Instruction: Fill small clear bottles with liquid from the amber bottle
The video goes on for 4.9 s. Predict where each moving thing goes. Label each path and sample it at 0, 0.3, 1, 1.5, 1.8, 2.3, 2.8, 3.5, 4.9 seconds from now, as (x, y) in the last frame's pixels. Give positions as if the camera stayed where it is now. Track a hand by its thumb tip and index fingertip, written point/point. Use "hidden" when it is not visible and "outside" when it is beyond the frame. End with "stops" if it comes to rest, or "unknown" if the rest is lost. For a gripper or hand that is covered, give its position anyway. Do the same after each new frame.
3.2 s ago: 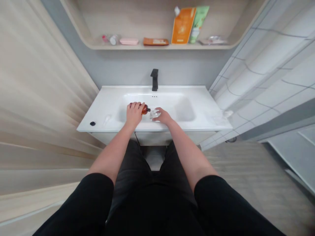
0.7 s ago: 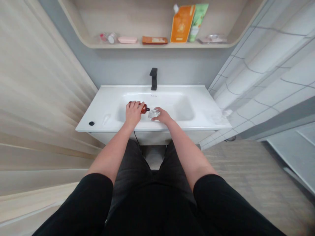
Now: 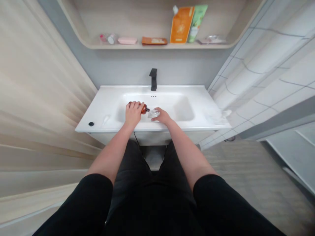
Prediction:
amber bottle: (141, 108) (141, 108) (141, 108) (141, 108) (141, 108) (141, 108) (142, 108) (129, 99) (98, 102)
left hand: (141, 111)/(145, 103) (141, 110)/(145, 103) (141, 110)/(145, 103) (141, 110)/(145, 103) (141, 111)/(145, 103) (141, 111)/(144, 103) (143, 113)/(139, 103) (134, 102)/(126, 93) (111, 118)/(110, 117)

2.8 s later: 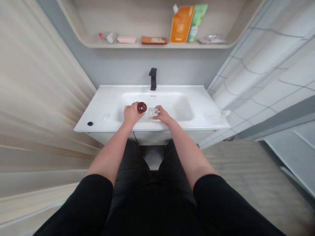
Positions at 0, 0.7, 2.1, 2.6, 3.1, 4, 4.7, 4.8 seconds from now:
amber bottle: (141, 108) (129, 99) (97, 102) stops
white pump cap with tube: (105, 119) hidden hidden (138, 99) (147, 99) (151, 108) stops
left hand: (143, 113)/(139, 103) (133, 102)/(125, 93) (111, 118)/(109, 116) (142, 98)/(139, 97) (150, 98)/(148, 96) (153, 109)/(153, 104) (149, 112)/(154, 103) (150, 112)/(153, 102)

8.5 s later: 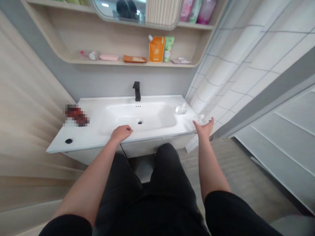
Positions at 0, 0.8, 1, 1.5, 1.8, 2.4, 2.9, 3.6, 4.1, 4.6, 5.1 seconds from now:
small clear bottle: (197, 123) (138, 120) (139, 120) (138, 124) stops
white pump cap with tube: (201, 117) (136, 115) (136, 116) (133, 120) (132, 121) (132, 122) (131, 122) (127, 119) (91, 137) (87, 133) (86, 134)
left hand: (131, 131)/(131, 132) (132, 129)/(131, 127) (133, 120)/(134, 116) (136, 122)/(135, 119) (138, 124)/(134, 118) (138, 126)/(133, 119) (137, 126)/(133, 118) (133, 119)/(131, 117) (92, 131)/(87, 136) (91, 135)/(85, 136) (86, 118)/(68, 114)
right hand: (194, 121)/(209, 118) (135, 124)/(139, 116) (134, 124)/(139, 118) (134, 130)/(136, 121) stops

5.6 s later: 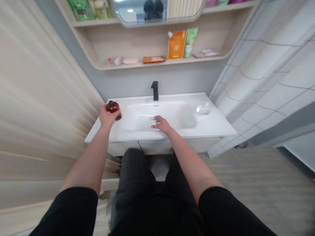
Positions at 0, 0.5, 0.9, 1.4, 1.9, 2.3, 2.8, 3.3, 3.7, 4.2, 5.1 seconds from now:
amber bottle: (114, 109) (142, 118) (142, 120) (141, 120) (139, 119) stops
left hand: (120, 112)/(111, 107) (144, 123)/(140, 114) (143, 124)/(141, 115) (142, 123)/(143, 115) (141, 122)/(144, 115) stops

